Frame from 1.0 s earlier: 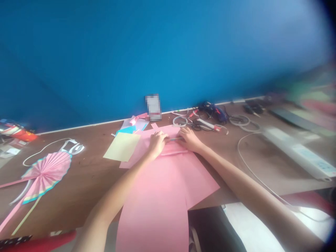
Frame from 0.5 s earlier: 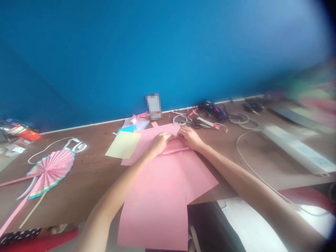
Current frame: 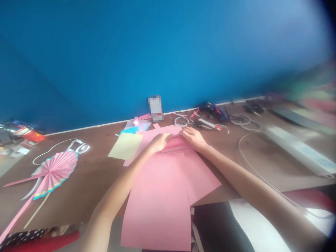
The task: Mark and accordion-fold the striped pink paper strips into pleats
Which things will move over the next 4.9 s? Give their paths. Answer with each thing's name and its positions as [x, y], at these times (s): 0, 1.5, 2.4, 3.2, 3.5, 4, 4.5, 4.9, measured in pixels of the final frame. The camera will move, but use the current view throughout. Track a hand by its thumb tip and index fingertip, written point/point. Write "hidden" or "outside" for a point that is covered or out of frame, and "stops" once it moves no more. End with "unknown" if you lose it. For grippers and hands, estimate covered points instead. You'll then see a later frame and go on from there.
pink pleated paper with blue and yellow stripe: [175, 143] [175, 147] [174, 134] stops
left hand: [173, 136]/[176, 138] [173, 138]/[172, 142] [168, 135]/[173, 131] [169, 139]/[170, 139] [169, 141]/[170, 142] [172, 139]/[173, 139] [172, 142]/[172, 143] [171, 142]/[172, 143]
right hand: [181, 136]/[178, 136] [180, 138]/[176, 138] [182, 135]/[175, 133] [183, 136]/[180, 140] [186, 138]/[181, 140] [181, 138]/[177, 139] [183, 141]/[179, 143] [182, 140]/[178, 143]

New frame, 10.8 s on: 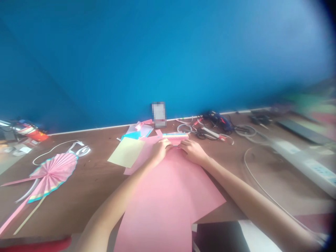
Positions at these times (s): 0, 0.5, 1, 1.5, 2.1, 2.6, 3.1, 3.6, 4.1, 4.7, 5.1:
pink pleated paper with blue and yellow stripe: [176, 141] [175, 140] [176, 141] [175, 141] [176, 141] [176, 140] [177, 145] [178, 150] [174, 154] [175, 155] [176, 159]
left hand: [173, 146]/[173, 147] [170, 146]/[171, 144] [168, 145]/[171, 143] [165, 146]/[170, 145] [162, 145]/[170, 145] [172, 147]/[172, 149] [173, 145]/[176, 147] [178, 148]/[175, 153] [179, 149]/[176, 154] [179, 146]/[171, 153] [179, 148]/[173, 155]
right hand: [184, 149]/[179, 150] [183, 149]/[174, 146] [187, 148]/[179, 148] [190, 147]/[182, 148] [190, 145]/[187, 148] [184, 145]/[182, 147] [184, 143]/[183, 146] [183, 145]/[181, 147] [183, 147]/[179, 143] [184, 142]/[184, 141] [184, 144]/[181, 141]

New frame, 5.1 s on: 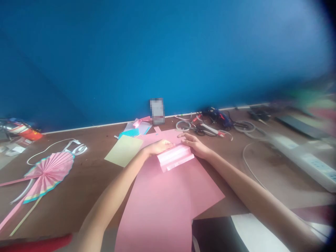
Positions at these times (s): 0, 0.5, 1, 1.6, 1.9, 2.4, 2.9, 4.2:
pink pleated paper with blue and yellow stripe: [175, 157] [176, 152] [176, 149] [177, 147] [177, 147] [178, 148] [177, 148] [175, 148]
left hand: [178, 146]/[172, 153] [174, 145]/[172, 147] [172, 145]/[173, 147] [168, 144]/[170, 143] [169, 144]/[171, 143] [171, 146]/[172, 145] [172, 144]/[173, 144] [168, 145]/[170, 144]
right hand: [182, 142]/[180, 138] [182, 142]/[181, 139] [184, 141]/[181, 143] [186, 139]/[183, 141] [186, 139]/[184, 140] [187, 141]/[185, 143] [187, 142]/[184, 142] [184, 141]/[180, 142]

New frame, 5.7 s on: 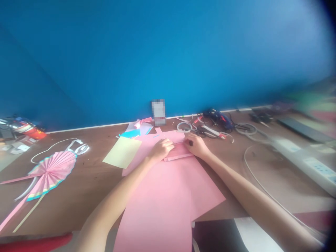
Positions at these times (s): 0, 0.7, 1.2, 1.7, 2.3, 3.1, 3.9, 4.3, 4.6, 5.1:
left hand: [173, 148]/[175, 149] [172, 148]/[174, 149] [174, 149]/[174, 150] [176, 148]/[175, 148] [175, 148]/[171, 150] [173, 146]/[170, 147] [172, 144]/[174, 144] stops

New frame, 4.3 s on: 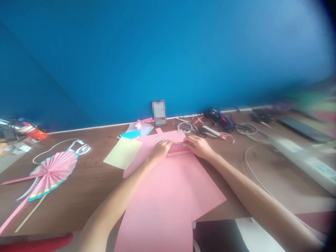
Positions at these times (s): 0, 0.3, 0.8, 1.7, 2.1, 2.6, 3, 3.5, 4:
right hand: [186, 144]/[184, 143] [186, 141]/[184, 142] [187, 139]/[186, 140] [189, 137]/[189, 140] [188, 138]/[189, 140] [188, 138]/[188, 140] stops

